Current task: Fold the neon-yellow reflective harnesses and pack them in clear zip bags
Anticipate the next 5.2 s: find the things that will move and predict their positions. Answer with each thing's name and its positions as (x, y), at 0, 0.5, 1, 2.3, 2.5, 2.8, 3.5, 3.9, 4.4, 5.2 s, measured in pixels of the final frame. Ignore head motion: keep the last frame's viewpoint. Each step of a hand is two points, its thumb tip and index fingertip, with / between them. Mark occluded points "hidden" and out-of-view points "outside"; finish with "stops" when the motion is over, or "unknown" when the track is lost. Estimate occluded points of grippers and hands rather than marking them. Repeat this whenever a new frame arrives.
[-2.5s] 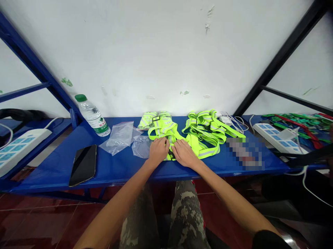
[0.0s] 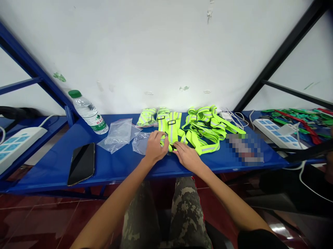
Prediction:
left hand: (167, 138)/(167, 136) (165, 132)/(168, 138) (166, 130)/(169, 137) (163, 128)/(158, 122) (164, 125)/(161, 119) (166, 127)/(161, 121) (170, 135)/(169, 139) (170, 129)/(168, 131) (168, 124)/(167, 131) (164, 129)/(163, 130)
right hand: (174, 151)/(171, 145) (173, 141)/(171, 143) (180, 129)/(178, 136) (172, 149)/(169, 140) (172, 148)/(168, 140) (173, 148)/(168, 140) (173, 146)/(169, 139) (173, 135)/(171, 133) (175, 128)/(174, 131) (170, 133)/(169, 133)

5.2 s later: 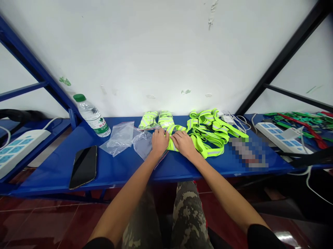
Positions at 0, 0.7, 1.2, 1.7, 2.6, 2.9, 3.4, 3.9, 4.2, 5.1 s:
neon-yellow reflective harness: (172, 137) (173, 137) (173, 135) (173, 136) (172, 132) (172, 132) (171, 134) (176, 131) (171, 132) (167, 130)
left hand: (167, 132)/(165, 133) (169, 132)/(166, 130) (167, 124)/(167, 128) (167, 126)/(166, 127) (169, 122)/(164, 122) (167, 121)/(166, 122) (170, 124)/(166, 123) (169, 126)/(166, 123) (174, 124)/(172, 124) (171, 122)/(162, 120)
right hand: (172, 136)/(172, 136) (174, 145)/(174, 139) (176, 133)/(175, 133) (177, 131)/(176, 132) (178, 124)/(179, 124) (178, 125)/(179, 124) (170, 132)/(173, 124) (174, 129)/(179, 126) (170, 132)/(174, 128) (169, 134)/(175, 125)

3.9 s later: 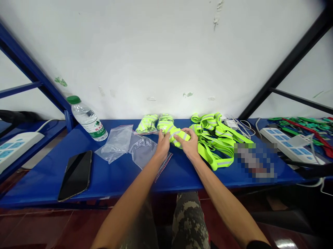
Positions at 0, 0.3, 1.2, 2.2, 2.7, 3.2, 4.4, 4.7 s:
neon-yellow reflective harness: (177, 136) (172, 138) (168, 135) (177, 136) (178, 137) (179, 138) (181, 138) (182, 137)
clear zip bag: (146, 153) (146, 153) (146, 153) (146, 153) (146, 153) (148, 154) (154, 145) (155, 145)
left hand: (170, 130)/(167, 127) (175, 129)/(173, 128) (172, 128)/(162, 125) (172, 126)/(176, 127) (174, 129)/(170, 126) (168, 161)/(164, 161) (176, 146)/(173, 148) (177, 145)/(173, 148)
right hand: (175, 135)/(181, 131) (170, 138)/(176, 133) (170, 140)/(176, 130) (173, 139)/(174, 132) (173, 141)/(175, 134) (176, 138)/(178, 136) (178, 139)/(180, 136) (179, 137)/(181, 136)

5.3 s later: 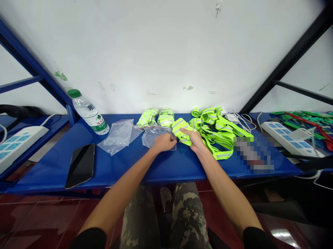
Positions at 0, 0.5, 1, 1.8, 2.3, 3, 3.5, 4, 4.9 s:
neon-yellow reflective harness: (183, 131) (181, 133) (180, 133) (180, 132) (178, 134) (179, 137) (180, 137) (179, 136) (177, 135)
clear zip bag: (156, 138) (155, 138) (154, 138) (150, 135) (148, 136) (148, 136) (150, 135) (155, 136) (160, 133)
left hand: (175, 141)/(174, 144) (175, 140)/(172, 142) (173, 139)/(171, 142) (162, 131)/(161, 132) (166, 133)/(165, 134) (166, 130)/(166, 132) (170, 133)/(170, 135) (174, 135)/(174, 136) (178, 138)/(178, 139)
right hand: (179, 130)/(182, 129) (178, 131)/(179, 131) (178, 131)/(179, 131) (177, 133)/(180, 131) (176, 136)/(178, 135) (175, 137)/(175, 137) (177, 133)/(176, 133) (176, 134)/(178, 130) (176, 133)/(180, 132)

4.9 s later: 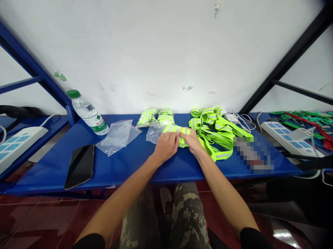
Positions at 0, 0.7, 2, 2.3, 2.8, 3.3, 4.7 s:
neon-yellow reflective harness: (176, 135) (171, 134) (166, 134) (164, 133) stops
left hand: (178, 138)/(178, 139) (174, 136)/(174, 136) (175, 139)/(171, 127) (168, 139)/(166, 127) (172, 143)/(171, 129) (167, 143)/(172, 131) (160, 148)/(171, 134)
right hand: (176, 133)/(180, 132) (176, 137)/(174, 130) (173, 134)/(176, 131) (173, 135)/(178, 130) (177, 138)/(176, 134) (176, 141)/(174, 136) (174, 143)/(169, 140)

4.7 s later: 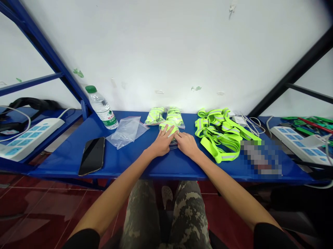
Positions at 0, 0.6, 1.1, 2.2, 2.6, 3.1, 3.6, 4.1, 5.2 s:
neon-yellow reflective harness: (169, 129) (170, 131) (170, 131) (165, 135) (169, 135) (167, 135) (165, 139) stops
left hand: (165, 145)/(177, 132) (173, 149)/(179, 133) (177, 140)/(180, 135) (177, 133)/(172, 125) (182, 126)/(180, 121) (175, 121)/(172, 123) (173, 119)/(174, 120) (173, 121)/(176, 117) (174, 125)/(177, 120)
right hand: (179, 141)/(175, 137) (183, 145)/(179, 144) (186, 148)/(183, 149) (183, 139)/(184, 140) (181, 123)/(182, 124) (177, 128)/(180, 129) (174, 130)/(176, 130) (176, 128)/(178, 126) (176, 131)/(179, 132)

